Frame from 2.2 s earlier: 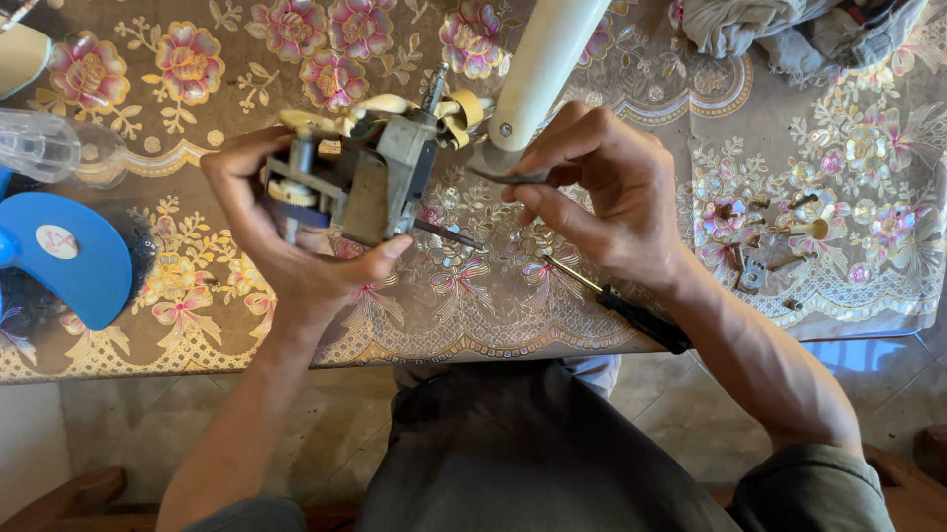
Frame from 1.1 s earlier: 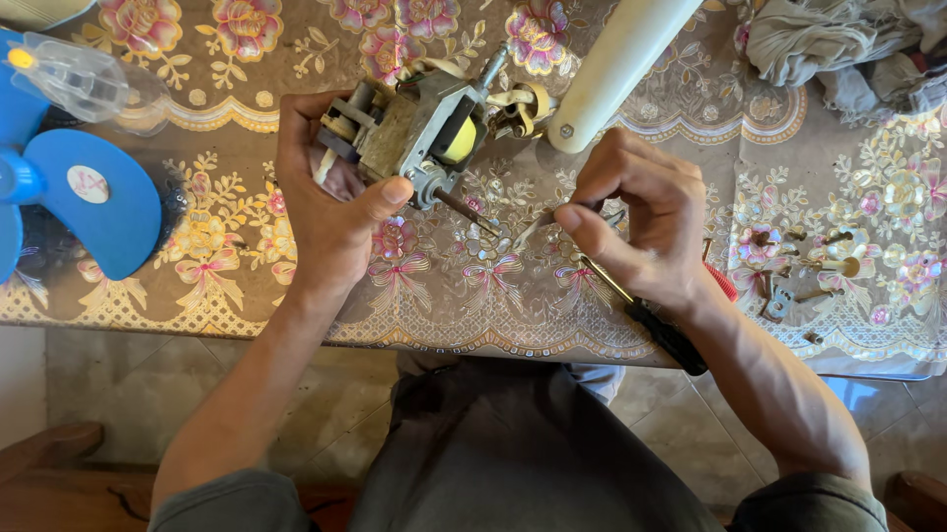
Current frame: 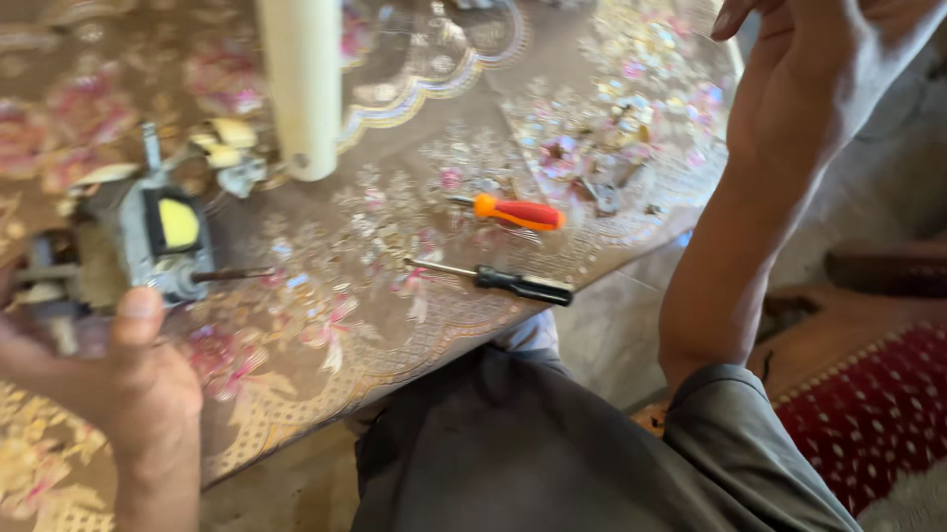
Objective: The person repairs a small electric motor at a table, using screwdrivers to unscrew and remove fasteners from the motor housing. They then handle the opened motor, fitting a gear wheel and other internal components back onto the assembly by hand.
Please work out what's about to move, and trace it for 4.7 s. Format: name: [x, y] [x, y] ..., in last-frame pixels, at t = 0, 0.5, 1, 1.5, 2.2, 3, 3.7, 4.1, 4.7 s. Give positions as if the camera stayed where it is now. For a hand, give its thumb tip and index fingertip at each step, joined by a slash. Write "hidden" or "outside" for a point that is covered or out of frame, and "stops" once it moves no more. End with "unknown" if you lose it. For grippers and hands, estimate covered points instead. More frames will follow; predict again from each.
small electric fan motor: [130, 248] [190, 260] [237, 284] [298, 409] [234, 296] [167, 156] [194, 140] [212, 146] [205, 150]
flat metal link arm: [553, 138] [742, 109] [727, 163] [700, 282] [351, 93] [318, 100] [347, 54] [351, 59] [371, 12]
left hand: [140, 300]/[20, 276] [219, 303]/[85, 275] [272, 328]/[133, 287] [355, 389]/[122, 374] [301, 337]/[148, 185] [184, 197]/[99, 72] [263, 277]/[129, 64] [282, 190]/[191, 94] [264, 185]/[173, 124]
right hand: outside [746, 100]/[770, 78] [726, 150]/[751, 140] [683, 273]/[737, 249] [336, 77]/[319, 69] [309, 88]/[297, 74] [337, 36]/[337, 20] [343, 41]/[351, 15] [361, 11]/outside

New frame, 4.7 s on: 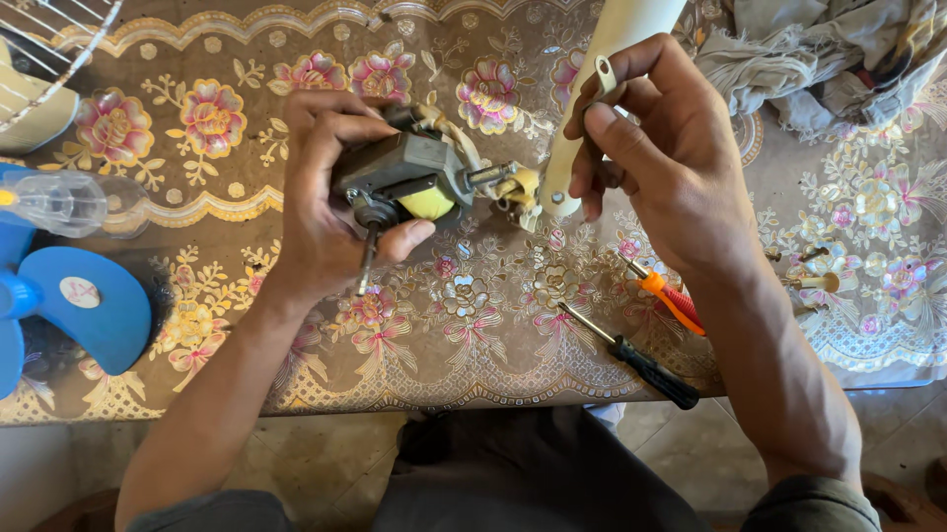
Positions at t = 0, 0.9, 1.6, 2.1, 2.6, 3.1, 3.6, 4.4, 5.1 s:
small electric fan motor: [402, 174] [384, 174] [381, 178] [383, 181] [380, 182] [381, 185] [456, 248] [484, 278] [483, 315]
flat metal link arm: [604, 118] [521, 145] [540, 154] [508, 161] [524, 196] [501, 215] [528, 205] [554, 186] [598, 204]
left hand: [435, 221]/[388, 143] [334, 164]/[381, 108] [332, 163]/[378, 113] [334, 167]/[378, 130] [334, 175]/[381, 145] [410, 227]/[363, 150] [475, 275]/[460, 251] [526, 222]/[456, 128] [449, 231]/[431, 221]
right hand: [596, 115]/[603, 93] [525, 171]/[532, 137] [563, 168]/[520, 141] [552, 186]/[519, 174] [497, 190]/[478, 177] [532, 206]/[542, 200] [512, 219]/[538, 208] [571, 195]/[584, 179] [612, 210]/[631, 198]

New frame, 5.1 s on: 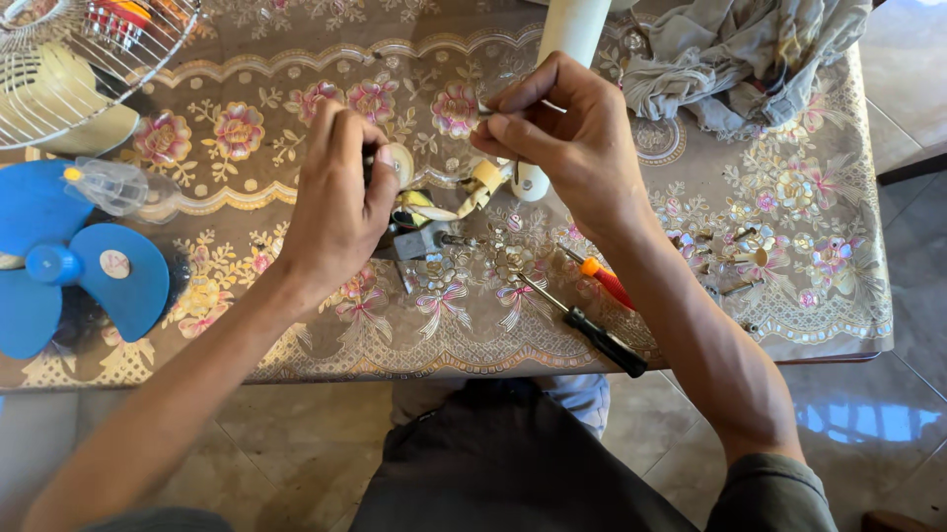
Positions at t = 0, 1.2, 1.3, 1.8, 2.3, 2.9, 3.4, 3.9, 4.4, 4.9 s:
small electric fan motor: [410, 214] [357, 142] [360, 141] [364, 145] [370, 150] [355, 147] [366, 151] [365, 146] [370, 153] [371, 156]
flat metal link arm: [485, 112] [414, 144] [413, 144] [394, 140] [397, 139] [390, 144] [385, 144] [428, 139] [411, 153] [413, 153]
left hand: [385, 151]/[373, 145] [333, 109]/[337, 108] [337, 111]/[338, 109] [358, 133]/[344, 112] [365, 136]/[345, 112] [345, 130]/[327, 112] [353, 134]/[335, 112] [340, 138]/[336, 114] [354, 141]/[345, 116] [359, 143]/[346, 119]
right hand: [496, 117]/[509, 108] [441, 148]/[431, 114] [439, 149]/[433, 113] [424, 146]/[416, 110] [427, 144]/[405, 127] [446, 97]/[433, 92] [416, 169]/[404, 131] [427, 135]/[418, 113] [408, 154]/[417, 140] [413, 151]/[417, 134]

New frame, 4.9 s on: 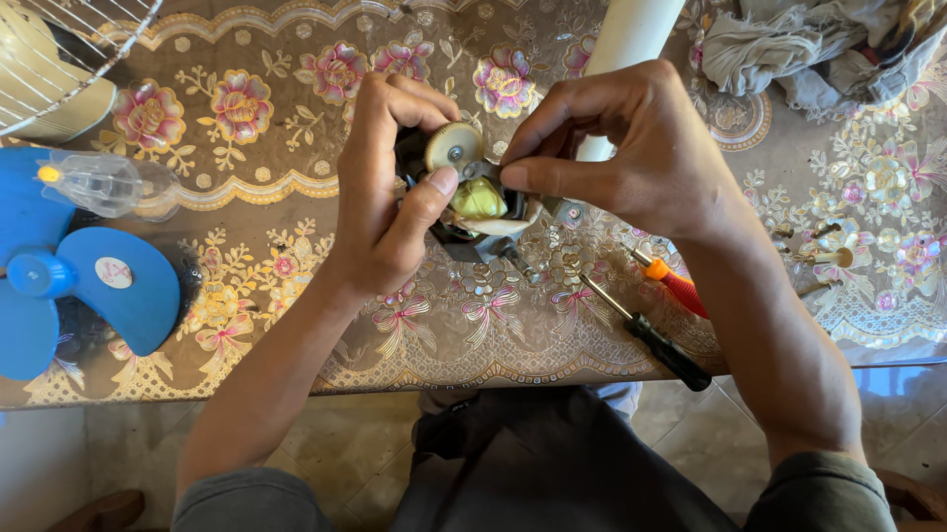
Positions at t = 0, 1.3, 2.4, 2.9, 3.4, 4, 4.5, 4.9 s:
flat metal link arm: [511, 182] [502, 181] [496, 168] [497, 167] [511, 165] stops
left hand: [448, 174]/[428, 141] [446, 160]/[414, 127] [438, 149]/[411, 119] [436, 164]/[420, 133] [456, 170]/[428, 139] [454, 172]/[429, 141] [453, 175]/[427, 145] [456, 165]/[427, 140]
right hand: [510, 180]/[515, 157] [588, 65]/[554, 76] [529, 171]/[519, 171] [512, 178]/[519, 161] [519, 180]/[516, 168] [527, 180]/[525, 145] [518, 171]/[521, 162] [511, 177]/[516, 160]

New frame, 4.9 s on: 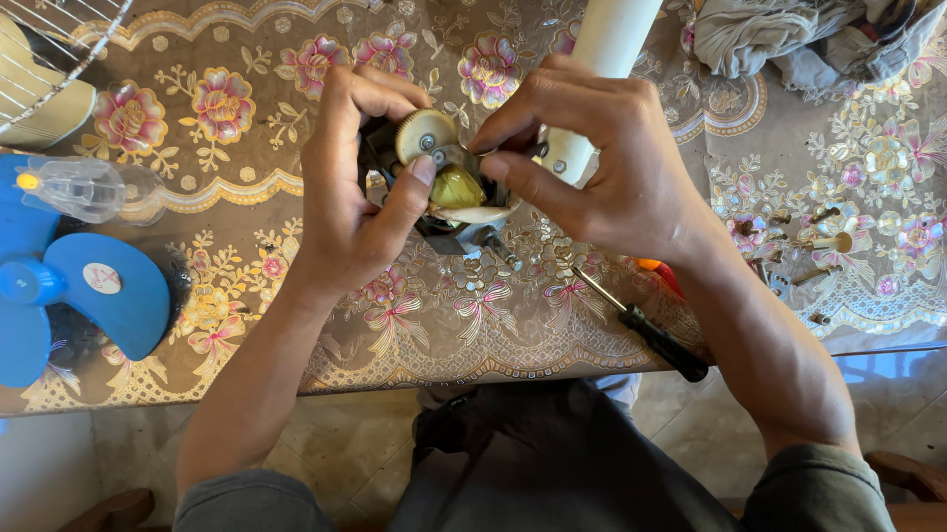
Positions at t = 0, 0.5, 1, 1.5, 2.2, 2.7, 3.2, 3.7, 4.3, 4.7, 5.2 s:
small electric fan motor: [450, 185] [448, 179] [448, 179] [450, 184] [453, 180] [452, 185] [449, 184] [391, 200] [394, 205] [435, 207] [441, 199]
flat metal link arm: [488, 152] [563, 124] [497, 143] [479, 141] [486, 157] [492, 164] [491, 167] [412, 171] [415, 176] [470, 180] [469, 173]
small screw: hidden hidden hidden hidden hidden hidden hidden hidden hidden [781, 186] [770, 204]
left hand: [429, 155]/[398, 130] [412, 162]/[399, 116] [423, 155]/[397, 127] [427, 164]/[400, 133] [437, 150]/[405, 129] [434, 151]/[396, 128] [431, 150]/[393, 127] [370, 174]/[362, 164] [362, 195]/[362, 173] [409, 174]/[374, 145] [420, 165]/[378, 138]
right hand: [485, 165]/[489, 147] [579, 108]/[563, 105] [515, 137]/[502, 131] [518, 119]/[516, 111] [523, 142]/[516, 129] [594, 61]/[538, 114] [593, 77]/[567, 131] outside [790, 264]/[792, 256] [797, 207]/[806, 199] [773, 203]/[792, 193]

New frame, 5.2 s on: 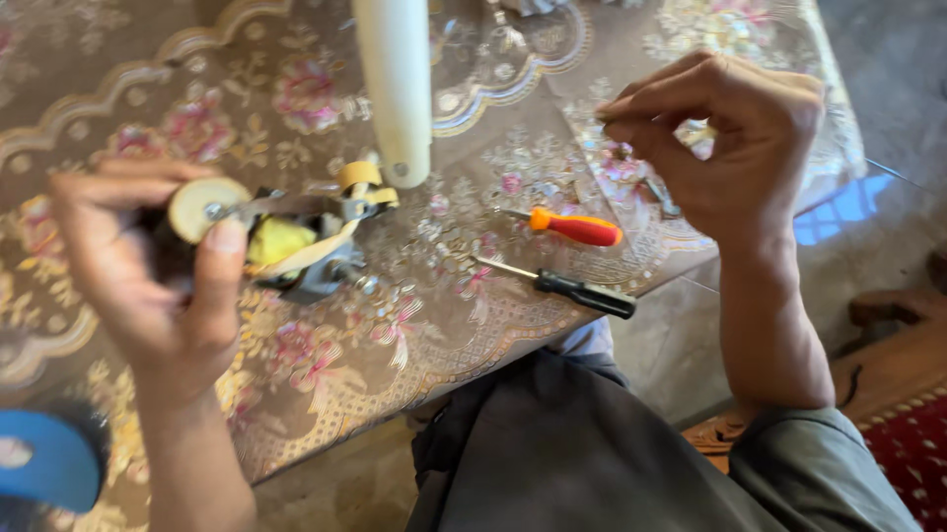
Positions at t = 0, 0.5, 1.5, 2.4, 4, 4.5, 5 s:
flat metal link arm: [293, 205] [257, 210] hidden hidden [281, 209] [282, 209] [297, 211]
small screw: [601, 121] [211, 215] [247, 196] [233, 204] hidden hidden hidden
left hand: [226, 220]/[169, 210] [229, 216]/[180, 208] [236, 228]/[196, 209] [241, 230]/[205, 218] [235, 235]/[210, 230] [237, 257]/[207, 244] [242, 255]/[209, 245]
right hand: [605, 119]/[614, 103] [253, 214]/[225, 203] [269, 195]/[254, 176] [248, 199]/[242, 183] unknown

